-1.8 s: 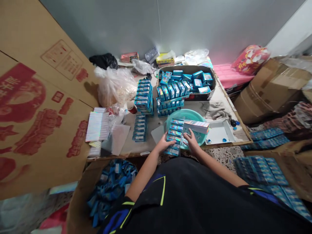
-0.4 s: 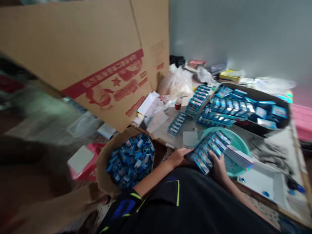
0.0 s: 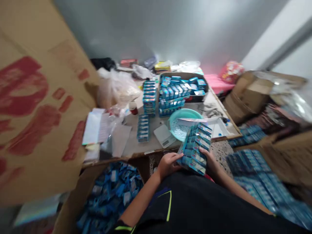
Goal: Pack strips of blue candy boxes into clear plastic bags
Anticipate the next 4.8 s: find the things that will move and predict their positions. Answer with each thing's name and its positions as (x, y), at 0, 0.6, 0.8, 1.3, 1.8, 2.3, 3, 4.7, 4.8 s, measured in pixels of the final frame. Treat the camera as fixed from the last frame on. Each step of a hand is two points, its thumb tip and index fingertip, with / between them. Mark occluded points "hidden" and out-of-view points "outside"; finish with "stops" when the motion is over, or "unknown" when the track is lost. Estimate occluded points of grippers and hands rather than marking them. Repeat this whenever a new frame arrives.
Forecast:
bagged strip of blue candy boxes: (196, 148) (222, 151) (199, 144) (140, 131) (140, 127) stops
clear plastic bag: hidden hidden hidden hidden hidden (121, 140) (97, 148) (167, 123) (166, 124)
left hand: (183, 168)/(184, 155) (206, 168)/(206, 151) (193, 166)/(187, 151) (139, 151)/(136, 141) (135, 143)/(135, 137) (128, 151)/(128, 148) (103, 157)/(70, 148) (101, 142)/(104, 134) (101, 143)/(105, 135)
right hand: (199, 148)/(198, 141) (227, 150)/(225, 143) (202, 142)/(198, 133) (139, 131)/(141, 123) unknown

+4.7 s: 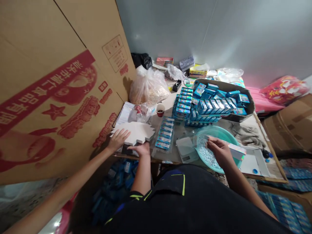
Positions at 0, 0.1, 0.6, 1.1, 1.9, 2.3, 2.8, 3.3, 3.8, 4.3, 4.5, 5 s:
clear plastic bag: (201, 143) (200, 143) (189, 137) (184, 139) (179, 139) (178, 138) (169, 146) (165, 148) (190, 186) outside outside outside
stack of flat carton blanks: (134, 133) (135, 133) (135, 138) (114, 124) (112, 126) (110, 127) (118, 132) stops
left hand: (128, 138)/(131, 130) (127, 139)/(132, 132) (120, 169)/(117, 162) (112, 136)/(108, 137) (103, 138)/(95, 137) (114, 140)/(117, 138) (145, 141)/(166, 136) (160, 161)/(158, 160) (196, 210)/(188, 214) outside outside outside
right hand: (208, 142)/(208, 141) (207, 142)/(207, 140) (198, 136)/(197, 136) (192, 135)/(192, 135) (188, 136)/(189, 136) (189, 135)/(189, 135) (184, 145)/(183, 146) (185, 149)/(186, 153) (198, 167)/(200, 177) outside outside/(177, 223) outside

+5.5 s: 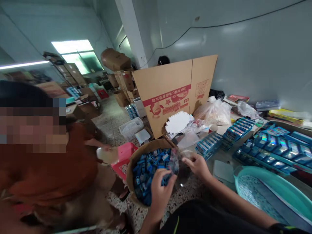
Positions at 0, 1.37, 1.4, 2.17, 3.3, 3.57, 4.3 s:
clear plastic bag: (177, 166) (188, 171) (189, 171) (170, 193) (157, 162) (165, 152) (174, 139)
left hand: (173, 174)/(169, 171) (205, 188)/(206, 182) (204, 189)/(204, 182) (162, 201)/(162, 201) (149, 155)/(151, 154) (155, 145)/(155, 144) (165, 135)/(167, 134)
right hand: (181, 157)/(191, 164) (186, 165)/(177, 165) (183, 162)/(175, 164) (161, 202)/(157, 206) (209, 161)/(205, 159) (212, 156)/(206, 155) (240, 138)/(228, 132)

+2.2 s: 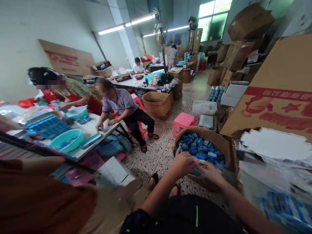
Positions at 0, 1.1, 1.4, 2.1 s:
clear plastic bag: (205, 168) (212, 142) (226, 143) (250, 144)
left hand: (196, 164)/(196, 165) (210, 131)/(212, 132) (223, 129)/(224, 129) (244, 131)/(246, 132)
right hand: (195, 164)/(189, 162) (275, 211)/(272, 203) (286, 216)/(277, 203) outside

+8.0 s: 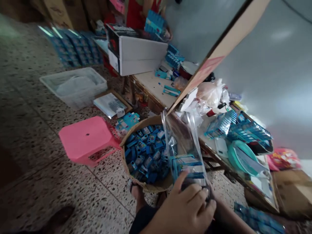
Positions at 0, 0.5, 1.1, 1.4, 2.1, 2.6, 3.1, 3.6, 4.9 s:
clear plastic bag: (185, 153) (218, 158) (257, 150) (257, 143) (234, 114) (232, 117) (230, 116) (234, 116) (244, 115)
strip of blue candy boxes: (190, 181) (226, 193) (262, 166) (261, 155) (232, 117) (231, 120) (229, 118) (233, 118) (243, 115)
left hand: (206, 206)/(210, 203) (216, 173)/(201, 152) (257, 160)/(247, 152) unknown

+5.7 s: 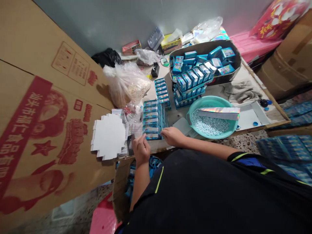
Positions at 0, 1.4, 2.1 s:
left hand: (144, 140)/(147, 135) (159, 131)/(159, 132) (162, 135)/(142, 127)
right hand: (162, 135)/(162, 137) (148, 120)/(145, 119) (161, 134)/(162, 128)

